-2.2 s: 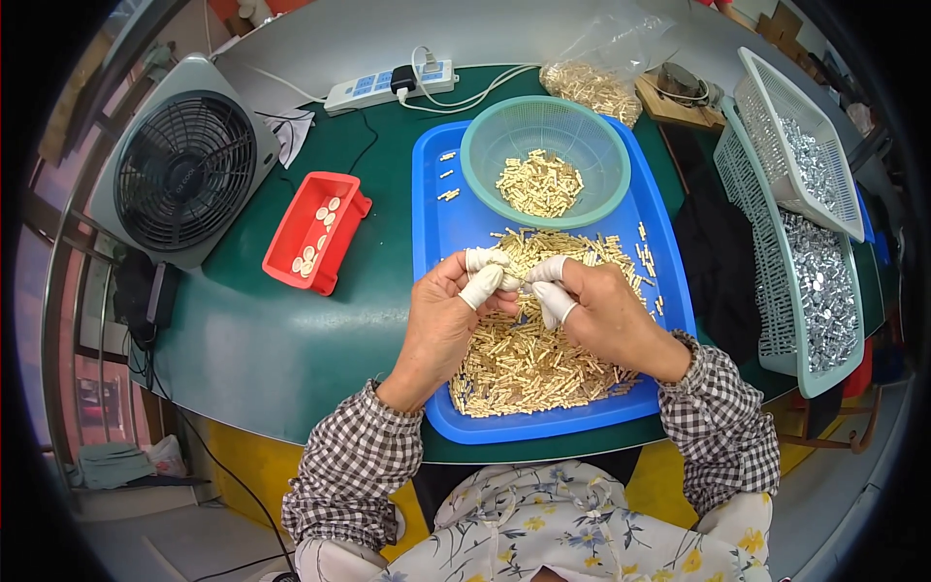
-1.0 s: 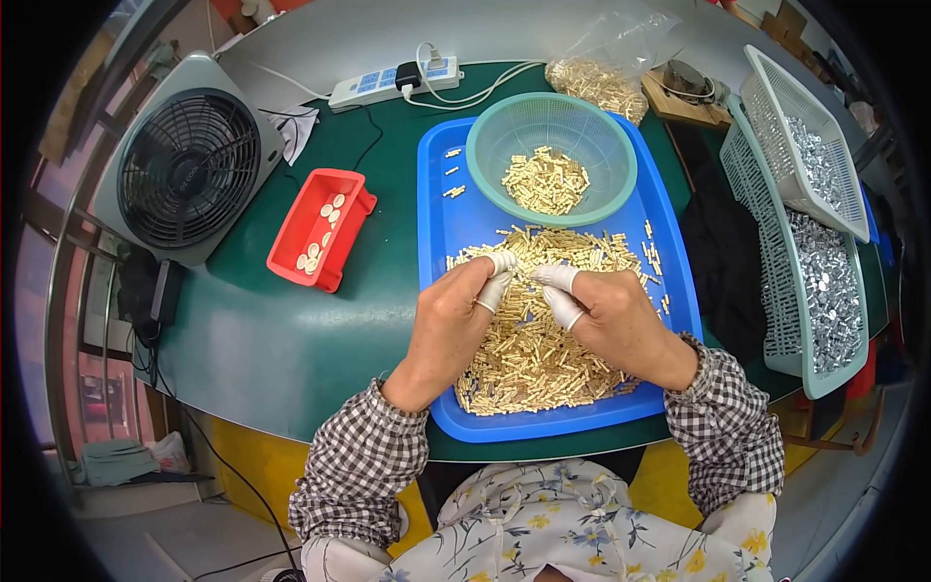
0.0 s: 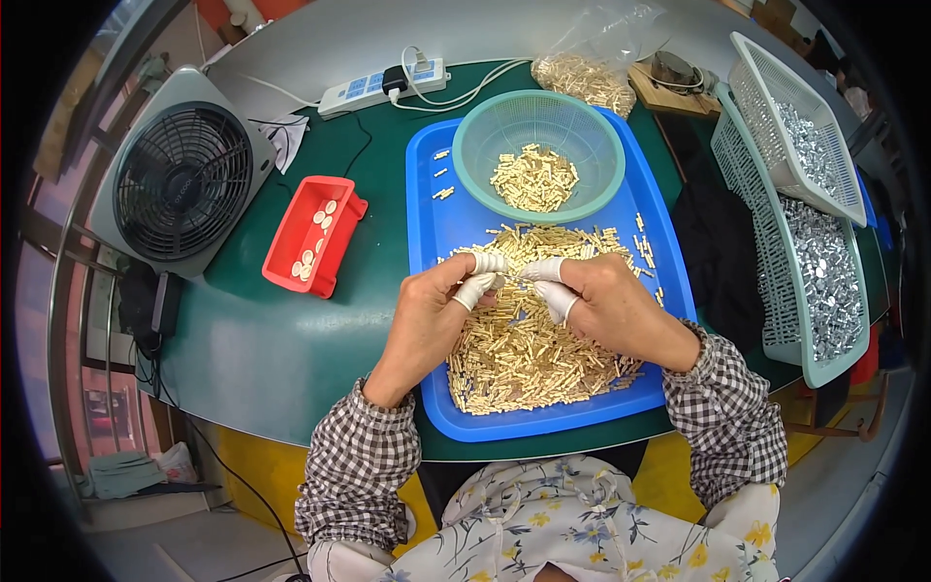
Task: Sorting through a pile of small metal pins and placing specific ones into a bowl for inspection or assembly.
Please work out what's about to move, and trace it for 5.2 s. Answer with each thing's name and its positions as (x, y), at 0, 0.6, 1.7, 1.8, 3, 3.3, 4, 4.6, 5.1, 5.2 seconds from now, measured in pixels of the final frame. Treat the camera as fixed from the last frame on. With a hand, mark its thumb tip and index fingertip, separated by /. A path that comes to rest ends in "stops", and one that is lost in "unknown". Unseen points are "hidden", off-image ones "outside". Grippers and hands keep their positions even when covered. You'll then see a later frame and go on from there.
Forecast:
small brass pin: hidden hidden hidden hidden hidden hidden (527, 281) (509, 273) stops
left hand: (486, 282)/(498, 268) (498, 282)/(502, 265) (509, 290)/(513, 271) (495, 293)/(500, 276) (506, 337)/(501, 301) (508, 334)/(506, 314) (517, 302)/(516, 294) (480, 267)/(496, 260) stops
right hand: (547, 297)/(539, 282) (541, 297)/(524, 279) (602, 148)/(574, 126) (599, 152)/(573, 135) (623, 264)/(628, 264) (624, 266)/(628, 263) (553, 280)/(540, 263) (551, 298)/(537, 278) (551, 302)/(537, 282) unknown

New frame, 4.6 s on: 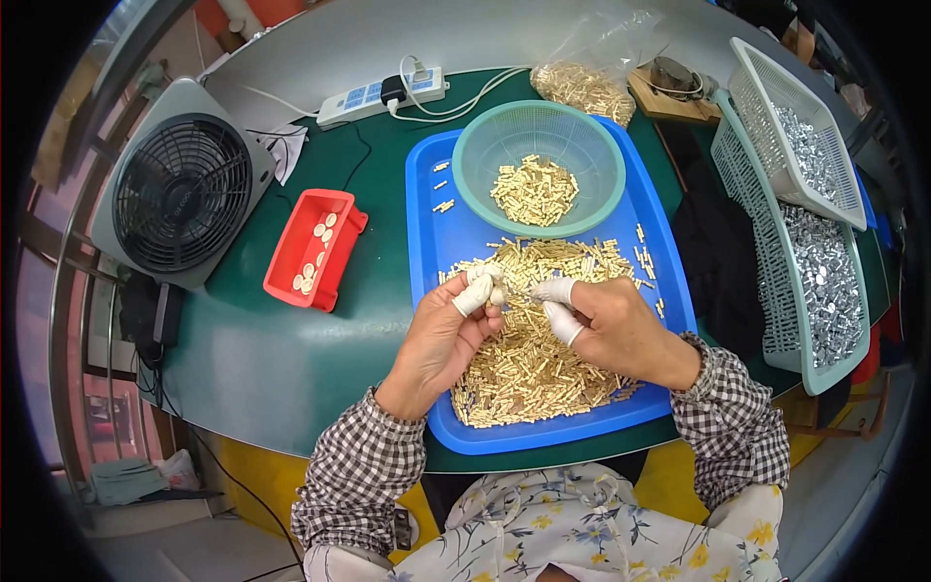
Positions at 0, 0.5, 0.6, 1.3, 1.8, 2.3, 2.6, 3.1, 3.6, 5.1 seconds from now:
left hand: (480, 282)/(496, 274) (486, 284)/(495, 279) (485, 283)/(499, 278) (494, 285)/(498, 279) (502, 295)/(510, 282) (501, 298)/(512, 288) (490, 286)/(508, 273) (488, 285)/(500, 274) (501, 289)/(491, 259) (501, 292)/(504, 283)

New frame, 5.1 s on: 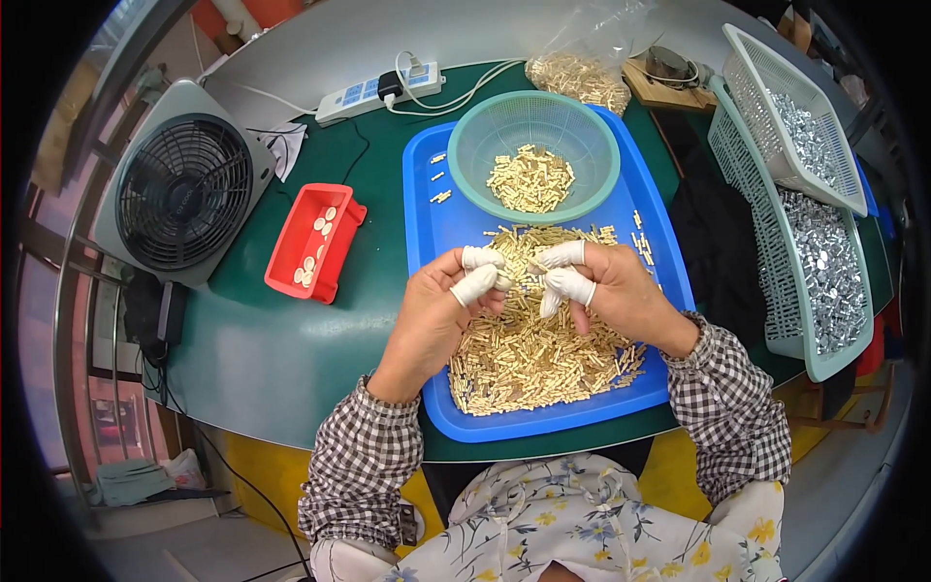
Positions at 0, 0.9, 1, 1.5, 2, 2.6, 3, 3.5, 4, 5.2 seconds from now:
small brass pin: (519, 274) (519, 281) (521, 278) (518, 272) (529, 280) (548, 296) (532, 270) (524, 189) (506, 155) (536, 153)
left hand: (497, 278)/(501, 270) (496, 275)/(504, 266) (487, 268)/(496, 257) (486, 271)/(495, 256) (506, 286)/(505, 270) (529, 309)/(528, 288) (512, 275)/(512, 263) (512, 193)/(511, 181) (487, 144)/(486, 138) (514, 136)/(518, 135)
right hand: (554, 282)/(532, 267) (548, 299)/(533, 282) (549, 297)/(529, 271) (558, 285)/(529, 247) (558, 280)/(529, 249) (556, 305)/(525, 279) (550, 279)/(524, 267) (541, 193)/(530, 202) (521, 159)/(520, 167) (561, 168)/(558, 173)

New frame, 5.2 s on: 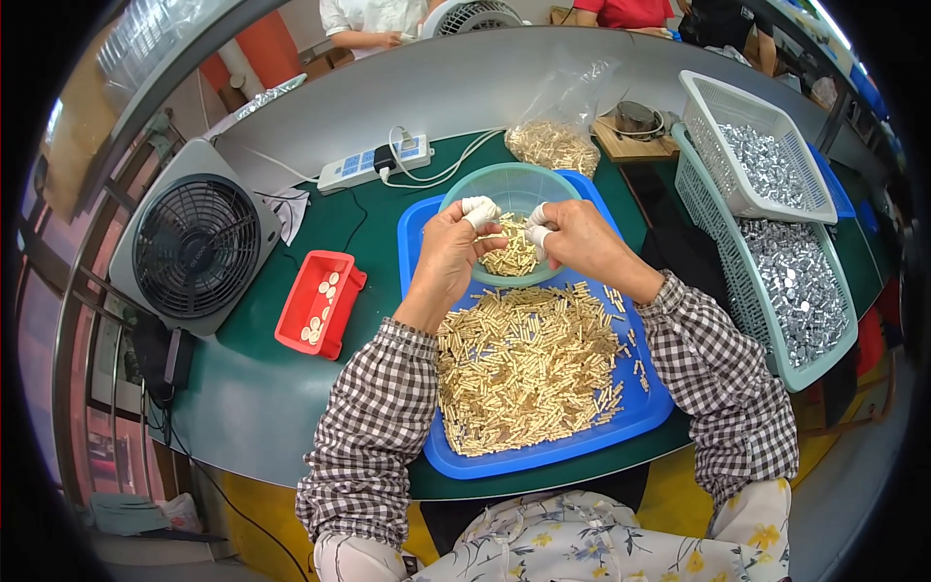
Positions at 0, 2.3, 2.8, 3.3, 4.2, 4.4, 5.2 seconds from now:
right hand: (532, 235)/(530, 239) (600, 314)/(589, 310) (606, 321)/(590, 317) (612, 321)/(604, 325) (541, 317)/(529, 316) (528, 312)/(517, 311) (540, 334)/(526, 321)

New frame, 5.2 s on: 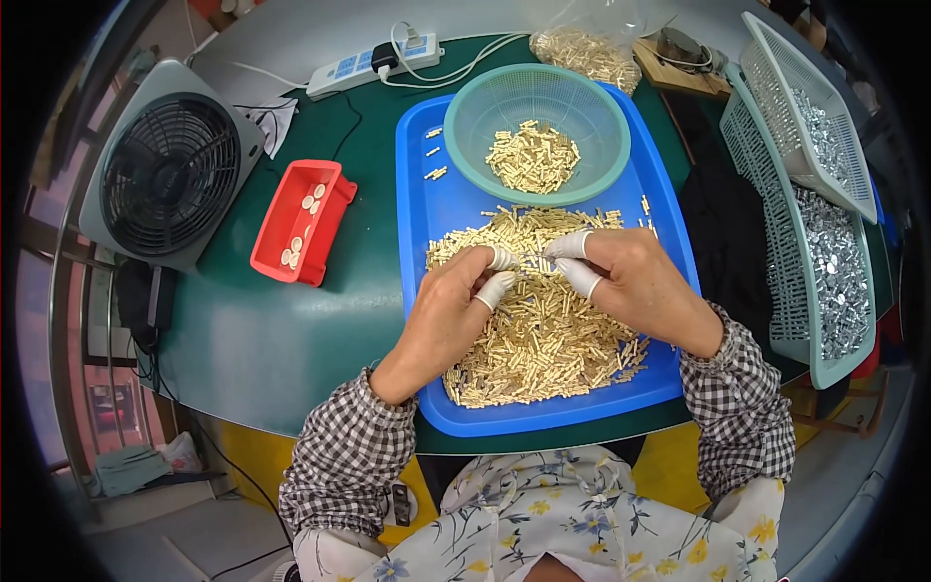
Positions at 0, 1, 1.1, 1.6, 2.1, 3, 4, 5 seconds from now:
left hand: (504, 282)/(505, 268) (507, 283)/(504, 263) (507, 284)/(507, 264) (496, 267)/(502, 256) (488, 256)/(500, 246) (507, 274)/(516, 266) (502, 276)/(502, 257) (509, 281)/(514, 259)
right hand: (569, 269)/(555, 251) (573, 286)/(566, 270) (576, 284)/(565, 269) (565, 287)/(548, 267) (562, 284)/(546, 265) (548, 291)/(527, 249) (552, 290)/(546, 271) (562, 286)/(539, 281)

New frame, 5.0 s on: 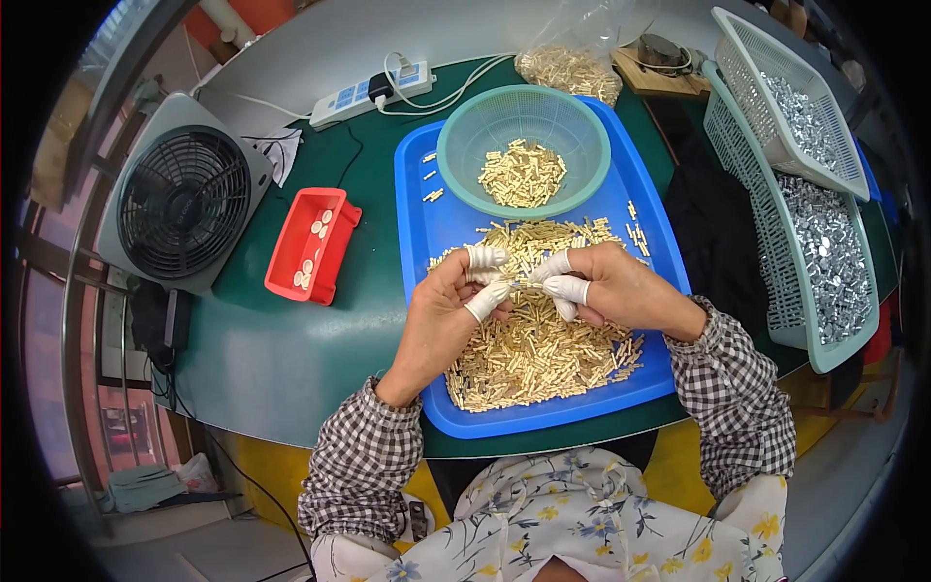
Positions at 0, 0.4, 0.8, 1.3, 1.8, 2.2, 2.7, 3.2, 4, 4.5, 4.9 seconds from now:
small brass pin: hidden hidden hidden hidden hidden hidden (522, 278) (506, 269) (521, 279) hidden hidden
left hand: (503, 290)/(507, 269) (498, 284)/(501, 270) (514, 298)/(512, 275) (508, 305)/(507, 284) (514, 323)/(506, 301) (510, 320)/(507, 304) (505, 289)/(507, 283) (479, 267)/(498, 260) (501, 284)/(506, 271) (501, 294)/(506, 293) (487, 289)/(495, 287)
right hand: (553, 291)/(532, 288) (565, 282)/(531, 258) (554, 291)/(522, 266) (578, 134)/(554, 112) (592, 170)/(562, 158) (608, 261)/(606, 264) (553, 275)/(543, 265) (541, 287)/(529, 273) (542, 282)/(542, 266) (538, 318)/(518, 284) (525, 315)/(531, 301)

